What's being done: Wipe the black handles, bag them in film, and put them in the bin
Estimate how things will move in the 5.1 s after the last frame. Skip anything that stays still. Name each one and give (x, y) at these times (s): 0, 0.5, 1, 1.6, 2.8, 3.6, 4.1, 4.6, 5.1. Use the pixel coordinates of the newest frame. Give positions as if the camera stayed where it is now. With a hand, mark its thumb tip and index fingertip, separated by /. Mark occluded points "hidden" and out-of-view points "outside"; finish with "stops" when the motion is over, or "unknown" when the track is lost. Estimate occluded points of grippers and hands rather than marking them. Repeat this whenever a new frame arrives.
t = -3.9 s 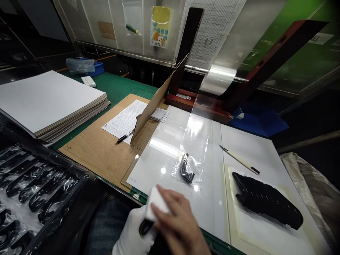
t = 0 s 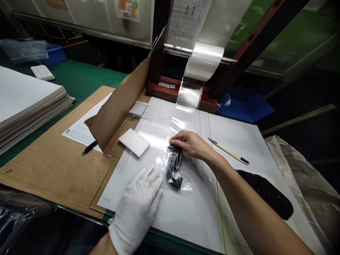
black curved handle: (172, 174) (170, 175) (169, 197) stops
black curved handle: (177, 154) (177, 154) (179, 173) (176, 172) (178, 169) (178, 169) (178, 169) (178, 174) (176, 170)
cream craft knife: (228, 152) (228, 152) (228, 152) (228, 152) (238, 132) (222, 137) (230, 143) stops
clear film piece: (178, 152) (179, 148) (180, 165) (180, 167) (181, 174) (175, 168) (177, 168) (173, 191) (170, 187)
left hand: (159, 189)/(162, 176) (159, 178)/(158, 181) (170, 190)/(166, 191) (177, 163)/(175, 161) (179, 144)/(178, 122) (176, 131)/(177, 122) (180, 130)/(180, 124) (181, 167)/(182, 168) (176, 194)/(177, 187)
right hand: (169, 140)/(170, 140) (186, 193)/(184, 195) (186, 218)/(185, 222) (188, 217)/(185, 222) (231, 132)/(223, 130) (219, 136)/(215, 135) (187, 141)/(188, 144) (201, 182)/(198, 167) (195, 190)/(184, 179)

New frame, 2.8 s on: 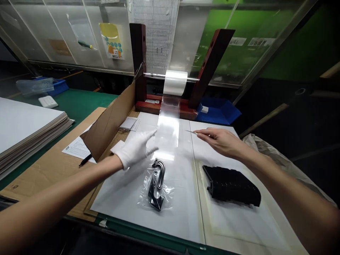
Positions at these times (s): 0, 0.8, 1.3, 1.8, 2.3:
cream craft knife: (202, 134) (197, 140) (203, 144) stops
clear film piece: (162, 174) (162, 172) (163, 171) (155, 187) (154, 186)
left hand: (158, 148)/(158, 131) (161, 139)/(162, 132) (162, 138)/(163, 132) (156, 165)/(160, 167) (154, 187)/(157, 184)
right hand: (198, 135)/(194, 134) (195, 140)/(194, 139) (167, 146)/(169, 149) (172, 175)/(167, 163) (171, 184)/(163, 177)

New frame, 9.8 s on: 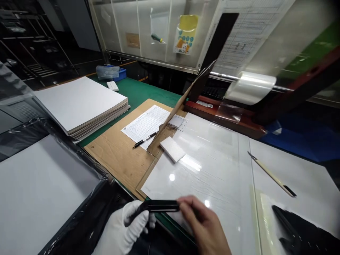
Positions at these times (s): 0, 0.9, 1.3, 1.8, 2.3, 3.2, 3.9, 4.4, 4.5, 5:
white sponge pad: (173, 149) (173, 226) (166, 237) (158, 242) (168, 228) (186, 205) (179, 218) (183, 245) (194, 248) (197, 235)
black curved handle: (154, 206) (188, 205) (178, 214) (172, 217) (160, 230) (167, 216) (170, 231) (174, 246) (174, 242) (178, 224)
left hand: (149, 207)/(152, 215) (190, 216)/(195, 214) (173, 230)/(173, 215) (168, 237)/(169, 215) (165, 232)/(168, 214) (158, 201)/(169, 199) (171, 210)/(175, 204) (180, 229)/(180, 218) unknown
right hand: (179, 185)/(173, 188) (191, 228)/(193, 203) (177, 243)/(173, 221) (161, 248)/(158, 231) (181, 231)/(176, 217) (186, 232)/(175, 216) (193, 233)/(187, 211) (205, 252)/(183, 227) (203, 252)/(183, 225) (204, 236)/(193, 213)

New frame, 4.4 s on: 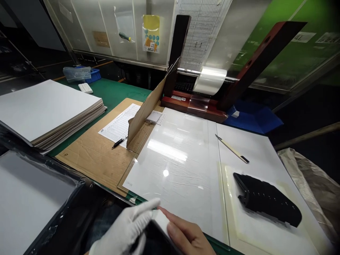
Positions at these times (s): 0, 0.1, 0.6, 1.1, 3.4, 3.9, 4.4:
white sponge pad: (162, 223) (171, 222) (174, 211) (162, 204) (156, 209) (154, 199) (146, 197)
black curved handle: (151, 225) (152, 222) (154, 205) (146, 221) (140, 218) (137, 215) (136, 222)
right hand: (173, 219)/(160, 208) (172, 220)/(160, 206) (173, 208)/(168, 193) (171, 210)/(159, 195) (151, 224)/(141, 208) (150, 216)/(140, 202) (151, 213)/(144, 196)

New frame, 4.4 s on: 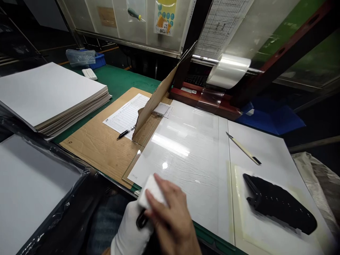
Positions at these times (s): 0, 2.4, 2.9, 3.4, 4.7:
white sponge pad: (152, 193) (157, 139) stops
black curved handle: (142, 218) hidden (166, 194) (161, 179) (196, 158)

